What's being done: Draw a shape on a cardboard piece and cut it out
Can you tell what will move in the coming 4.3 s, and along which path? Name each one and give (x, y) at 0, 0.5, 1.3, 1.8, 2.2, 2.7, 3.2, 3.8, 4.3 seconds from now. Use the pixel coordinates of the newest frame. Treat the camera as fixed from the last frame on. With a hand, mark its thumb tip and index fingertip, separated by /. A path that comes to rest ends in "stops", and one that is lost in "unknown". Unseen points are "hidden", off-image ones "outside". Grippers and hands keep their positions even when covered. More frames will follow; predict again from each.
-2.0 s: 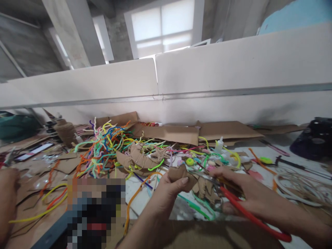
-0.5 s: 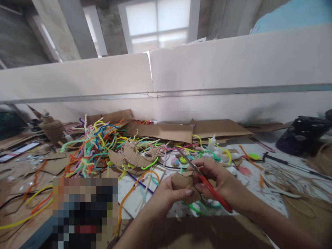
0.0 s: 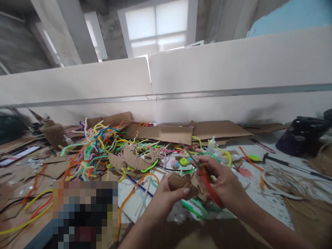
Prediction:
red-handled scissors: (204, 176) (207, 171) (201, 179) (200, 185) stops
small brown cardboard piece: (183, 185) (183, 183) (176, 176) (170, 172) stops
left hand: (194, 192)/(188, 180) (183, 183)/(186, 180) (180, 176)/(177, 173) (172, 170)/(170, 165) (175, 172)/(171, 167) (176, 173)/(172, 166) (176, 173)/(173, 166) (175, 173)/(172, 166) (174, 174)/(170, 168)
right hand: (198, 179)/(191, 163) (190, 177)/(192, 163) (186, 184)/(186, 170) (189, 190)/(182, 182) (187, 191)/(181, 183) (189, 190)/(181, 185) (188, 192)/(183, 188) (191, 191)/(186, 187) (191, 195)/(188, 192)

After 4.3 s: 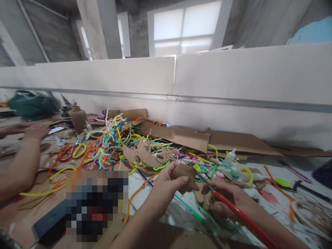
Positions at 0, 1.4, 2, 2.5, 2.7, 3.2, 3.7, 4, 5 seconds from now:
red-handled scissors: (219, 196) (220, 197) (219, 198) (219, 199) (218, 199) (220, 200) (221, 201) (217, 203) (216, 202)
left hand: (193, 177)/(186, 171) (189, 176)/(184, 173) (188, 178)/(186, 173) (188, 179)/(186, 174) (188, 180)/(185, 176) (185, 180)/(177, 171) (185, 176)/(182, 168) (181, 176)/(184, 160) (181, 175)/(172, 170)
right hand: (209, 204)/(201, 199) (213, 203)/(204, 202) (213, 206)/(199, 200) (214, 206)/(196, 198) (214, 207)/(194, 196) (214, 214)/(204, 205) (215, 214)/(206, 208) (214, 216)/(204, 211) (211, 214)/(202, 210)

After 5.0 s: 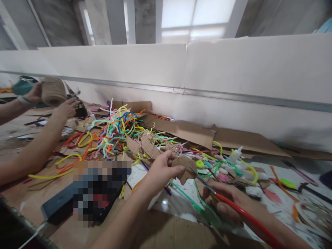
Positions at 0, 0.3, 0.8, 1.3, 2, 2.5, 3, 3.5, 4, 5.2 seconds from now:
small brown cardboard piece: (186, 168) (185, 168) (185, 167) (187, 170) (188, 170) (189, 171) (189, 170) (190, 170) (191, 172) (196, 172)
left hand: (186, 168)/(177, 163) (186, 169)/(178, 163) (187, 168)/(178, 163) (189, 170)/(179, 165) (191, 169)/(179, 165) (194, 171)/(181, 167) (193, 171)/(180, 167) (195, 169)/(182, 167) (198, 172)/(183, 168) (200, 170)/(184, 171)
right hand: (216, 208)/(205, 203) (218, 207)/(207, 204) (214, 206)/(204, 202) (217, 207)/(206, 201) (217, 204)/(201, 197) (219, 206)/(195, 191) (218, 206)/(204, 198) (218, 202)/(199, 193) (219, 205)/(206, 200) (219, 198)/(198, 185)

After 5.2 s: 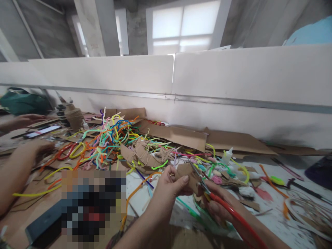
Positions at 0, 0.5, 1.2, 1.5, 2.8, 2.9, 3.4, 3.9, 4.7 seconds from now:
red-handled scissors: (214, 197) (214, 197) (213, 197) (211, 199) hidden hidden hidden (206, 202) (209, 200)
small brown cardboard piece: (189, 177) (189, 179) (188, 179) (186, 182) stops
right hand: (210, 202)/(192, 191) (210, 202)/(195, 197) (204, 199)/(190, 193) (208, 206)/(187, 192) unknown

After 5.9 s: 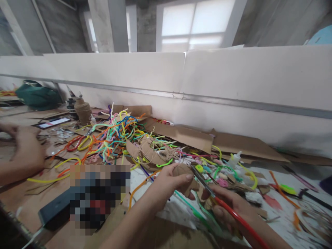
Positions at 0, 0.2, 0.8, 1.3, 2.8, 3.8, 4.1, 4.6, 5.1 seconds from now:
small brown cardboard piece: (185, 178) (185, 180) (183, 180) (182, 170) stops
left hand: (199, 177)/(194, 176) (201, 181)/(195, 180) (194, 183)/(188, 177) (190, 172)/(189, 170) (187, 169)/(185, 168) (192, 177)/(188, 167) (191, 177)/(189, 168) (191, 178)/(189, 169) (191, 179)/(189, 171)
right hand: (210, 206)/(198, 199) (211, 208)/(196, 200) (212, 211)/(203, 208) (212, 203)/(208, 204) (213, 207)/(195, 198) (210, 208)/(192, 194) (210, 208)/(192, 194) (211, 211)/(198, 203) (210, 214)/(207, 211)

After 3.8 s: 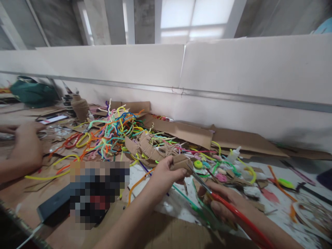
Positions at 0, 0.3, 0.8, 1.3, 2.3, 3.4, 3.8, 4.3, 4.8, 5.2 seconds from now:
small brown cardboard piece: (182, 165) (182, 166) (182, 167) (182, 167) (184, 171) (186, 172) (185, 172) (187, 173) (190, 177) (190, 177)
left hand: (190, 172)/(187, 163) (190, 173)/(187, 164) (190, 173)/(187, 165) (190, 175)/(187, 167) (194, 178)/(191, 169) (197, 179)/(193, 173) (197, 179)/(194, 172) (195, 170)/(192, 170) (198, 172)/(192, 173) (197, 171)/(192, 174)
right hand: (208, 203)/(190, 189) (208, 203)/(191, 189) (209, 206)/(197, 198) (208, 209)/(205, 205) (208, 208)/(192, 192) (211, 209)/(197, 198) (213, 210)/(198, 200) (213, 206)/(205, 203) (212, 206)/(195, 194) (215, 206)/(195, 197)

